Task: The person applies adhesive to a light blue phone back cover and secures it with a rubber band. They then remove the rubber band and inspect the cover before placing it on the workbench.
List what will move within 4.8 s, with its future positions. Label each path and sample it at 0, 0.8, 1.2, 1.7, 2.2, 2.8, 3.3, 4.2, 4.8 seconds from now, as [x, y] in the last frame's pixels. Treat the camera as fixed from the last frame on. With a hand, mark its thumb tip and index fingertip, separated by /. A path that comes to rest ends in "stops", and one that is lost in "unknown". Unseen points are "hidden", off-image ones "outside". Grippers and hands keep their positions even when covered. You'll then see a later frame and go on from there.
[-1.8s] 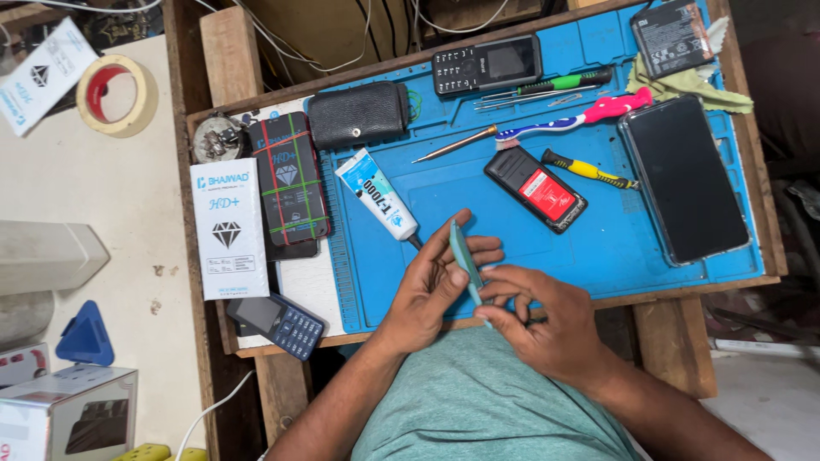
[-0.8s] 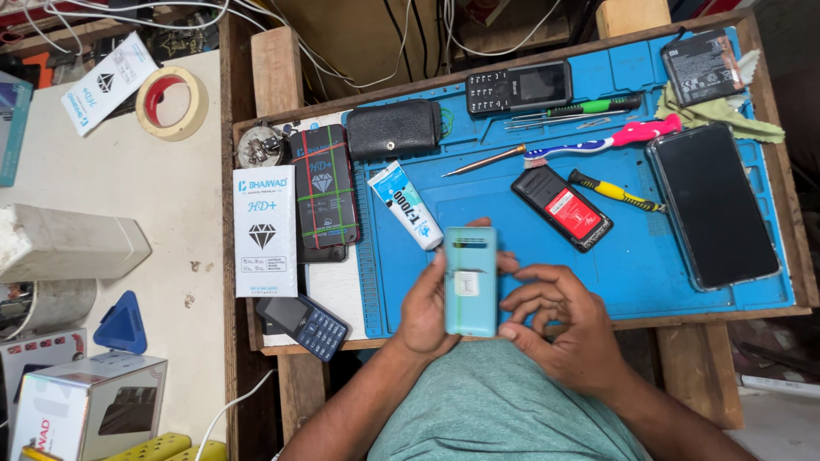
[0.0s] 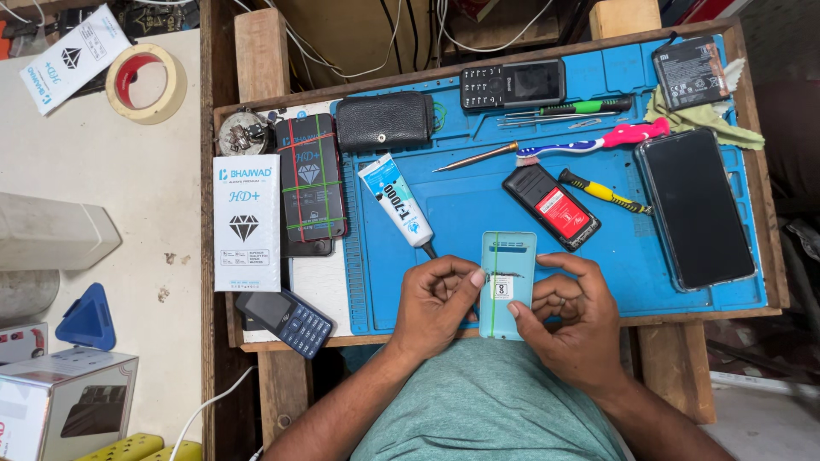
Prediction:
left hand: [480, 276]/[487, 281] [498, 281]/[495, 281] [497, 281]/[494, 285] [504, 284]/[509, 276] [497, 279]/[506, 278] [476, 268]/[488, 278] [479, 269]/[491, 277] [484, 262]/[494, 283] [481, 274]/[494, 278]
right hand: [516, 305]/[541, 260] [511, 308]/[538, 261] [507, 311]/[533, 262] [505, 312]/[528, 262] [504, 311]/[525, 261] [514, 306]/[534, 252] [513, 306]/[541, 240] [510, 330]/[537, 226] [507, 321]/[541, 228]

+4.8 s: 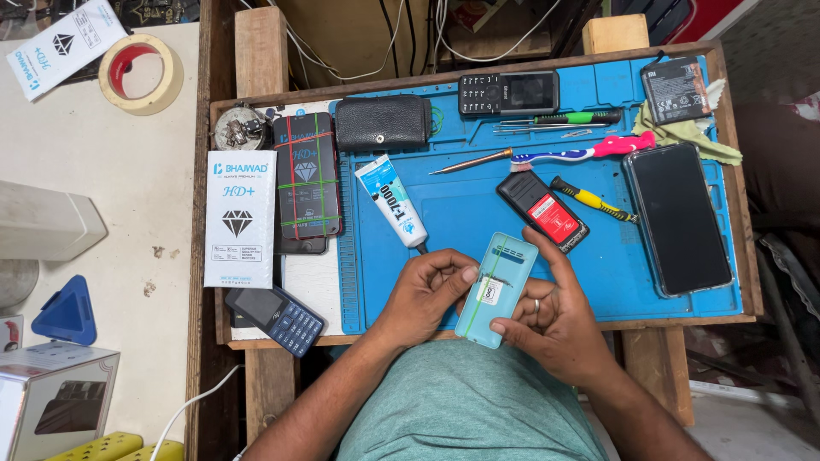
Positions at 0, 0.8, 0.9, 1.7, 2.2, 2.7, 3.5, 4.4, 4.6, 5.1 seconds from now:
light blue phone back cover: [496, 289] [498, 296] [498, 287] [603, 219] [536, 257] [499, 270] [508, 273] [508, 279] [510, 284] [511, 286]
black phone with exposed red battery: [542, 210] [542, 210] [542, 210] [546, 215] [498, 281] [525, 277] stops
green rubber band: [484, 289] [487, 294] [490, 287] [612, 214] [544, 249] [511, 258] [520, 266] [536, 272] [538, 273] [556, 289]
left hand: [473, 274]/[485, 279] [485, 282]/[490, 280] [484, 280]/[491, 278] [526, 233]/[550, 174] [502, 309]/[491, 238] [508, 287]/[511, 267] [517, 293]/[515, 271] [507, 292]/[510, 269] [509, 297]/[511, 274] [509, 299]/[512, 275]
right hand: [496, 321]/[532, 232] [503, 327]/[536, 246] [504, 332]/[523, 258] [589, 261]/[638, 215] [540, 297]/[575, 251] [529, 285]/[533, 273] [545, 280]/[550, 276] [571, 280]/[576, 276] [571, 281]/[577, 277] [575, 288]/[580, 286]

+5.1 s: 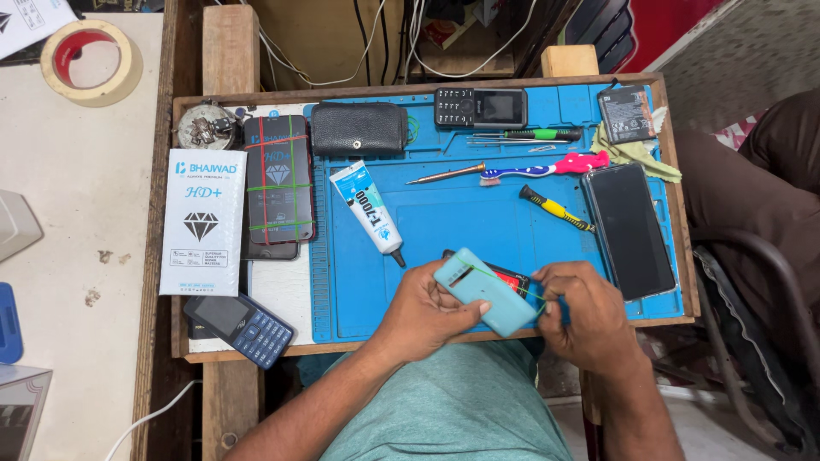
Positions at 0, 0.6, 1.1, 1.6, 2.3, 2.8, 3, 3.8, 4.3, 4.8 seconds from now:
light blue phone back cover: [486, 292] [475, 283] [466, 255] [504, 274] [483, 280] [483, 283] [484, 287] [480, 301] [474, 290] [467, 324]
green rubber band: [525, 295] hidden hidden [530, 241] stops
left hand: [484, 304]/[486, 281] [474, 302]/[465, 250] [465, 276]/[433, 207] [438, 306]/[435, 224] [451, 300]/[457, 246] [460, 307]/[456, 254] [457, 301]/[457, 257] [464, 314]/[465, 296] [472, 299]/[454, 240] [463, 324]/[463, 271]
right hand: [544, 293]/[549, 291] [548, 257]/[539, 242] [494, 317]/[514, 254] [531, 307]/[537, 266] [504, 317]/[509, 282] [501, 319]/[507, 290] [502, 322]/[508, 293] [484, 311]/[490, 292] [498, 301]/[498, 286] [471, 404]/[471, 254]

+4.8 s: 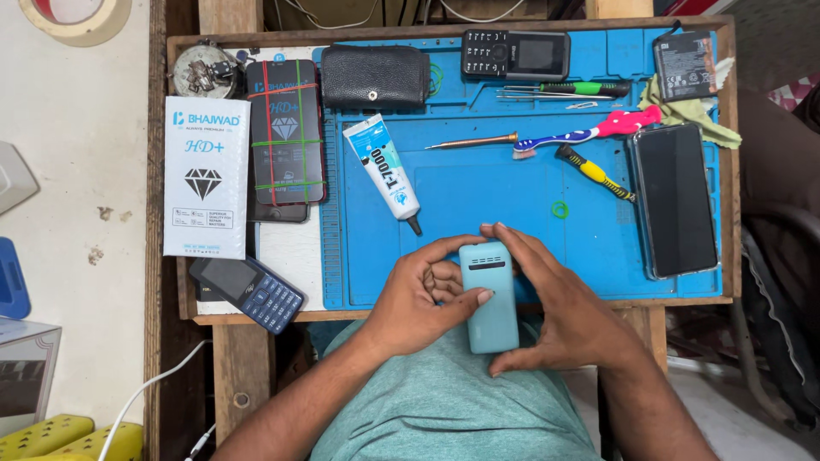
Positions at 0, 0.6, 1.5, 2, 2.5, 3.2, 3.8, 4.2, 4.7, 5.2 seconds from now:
light blue phone back cover: [488, 297] [479, 285] [447, 258] [452, 255] [496, 265] [454, 236] [449, 263] [460, 314] [431, 306] [429, 308]
green rubber band: [560, 210] [560, 210] [543, 282] [532, 261] [520, 238] [455, 230] [447, 263] [460, 301] [549, 326] [520, 313]
left hand: [484, 297]/[486, 240] [485, 284]/[500, 264] [454, 248]/[469, 238] [453, 247]/[470, 232] [502, 284]/[492, 268] [442, 233]/[442, 220] [427, 273]/[424, 242] [466, 339]/[468, 318] [422, 317]/[452, 296] [435, 328]/[447, 295]
right hand: [489, 379]/[497, 223] [458, 335]/[499, 232] [551, 298]/[560, 292] [569, 444]/[585, 440] [513, 286]/[509, 204] [484, 261]/[483, 260] [490, 277]/[487, 271] [488, 326]/[489, 307] [665, 327]/[644, 348] [566, 322]/[490, 248]

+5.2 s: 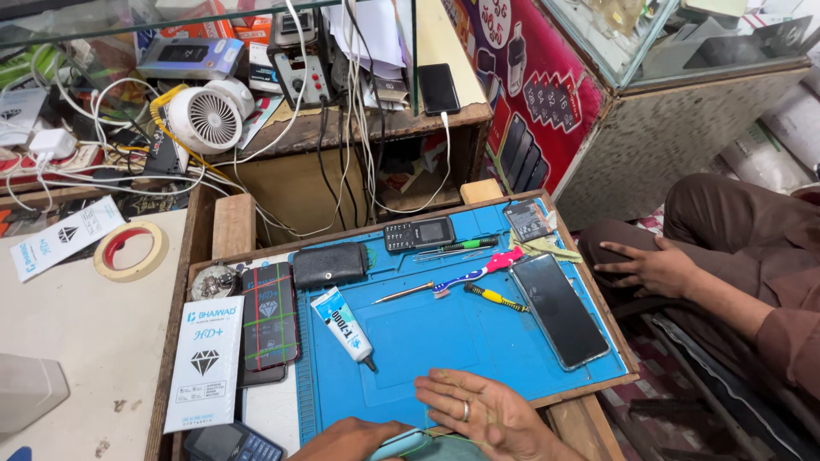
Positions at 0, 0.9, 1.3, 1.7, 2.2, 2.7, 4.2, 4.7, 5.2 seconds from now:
light blue phone back cover: [398, 444] [406, 415] [409, 401] [418, 429] [422, 432] [427, 426] [411, 397] [403, 391] [402, 391]
green rubber band: [473, 427] [452, 427] [440, 438] [444, 426] [441, 416] [431, 422] [411, 398] [406, 390] [405, 392]
left hand: outside/[414, 430] [414, 404]/[395, 362] [415, 387]/[395, 352] [425, 417]/[418, 380] [438, 434]/[425, 389] [422, 432]/[419, 362] [406, 392]/[397, 365] [388, 374]/[382, 353] [390, 377]/[381, 355]
right hand: [492, 415]/[437, 374] [446, 434]/[438, 403] [434, 442]/[428, 386] [432, 436]/[424, 394] [438, 400]/[427, 385] [448, 397]/[435, 388] [425, 410]/[429, 386] [445, 412]/[443, 386] [442, 410]/[441, 386]

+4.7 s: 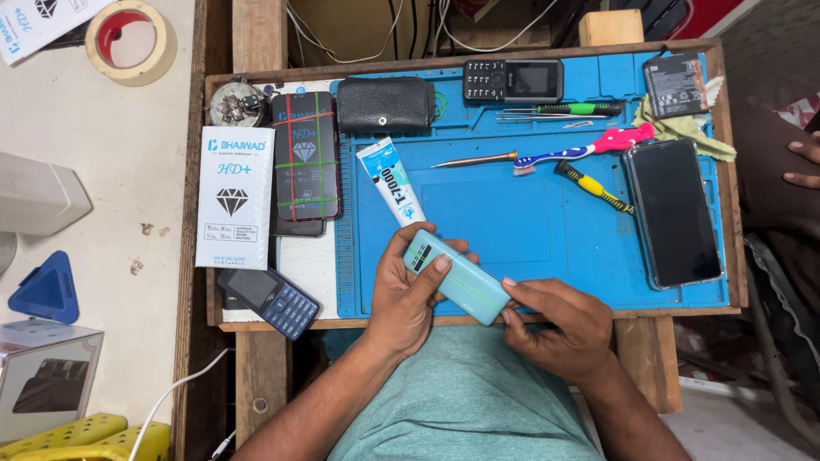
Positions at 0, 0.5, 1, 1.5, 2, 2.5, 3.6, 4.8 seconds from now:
light blue phone back cover: [457, 277] [456, 276] [454, 274] [461, 277] [472, 278] [497, 288] [492, 289] [481, 290]
green rubber band: [461, 277] [460, 278] [461, 274] [467, 278] [475, 277] [497, 285] [488, 288] [482, 285]
left hand: [444, 257]/[437, 229] [446, 261]/[436, 231] [441, 252]/[433, 226] [446, 252]/[443, 227] [450, 261]/[449, 222] [438, 279]/[462, 250] [424, 284]/[454, 260] [467, 295]/[466, 274]
right hand: [501, 308]/[507, 282] [498, 305]/[503, 281] [503, 307]/[504, 275] [512, 302]/[512, 281] [510, 299]/[512, 260] [534, 284]/[526, 259] [530, 285]/[526, 262] [490, 294]/[495, 277]

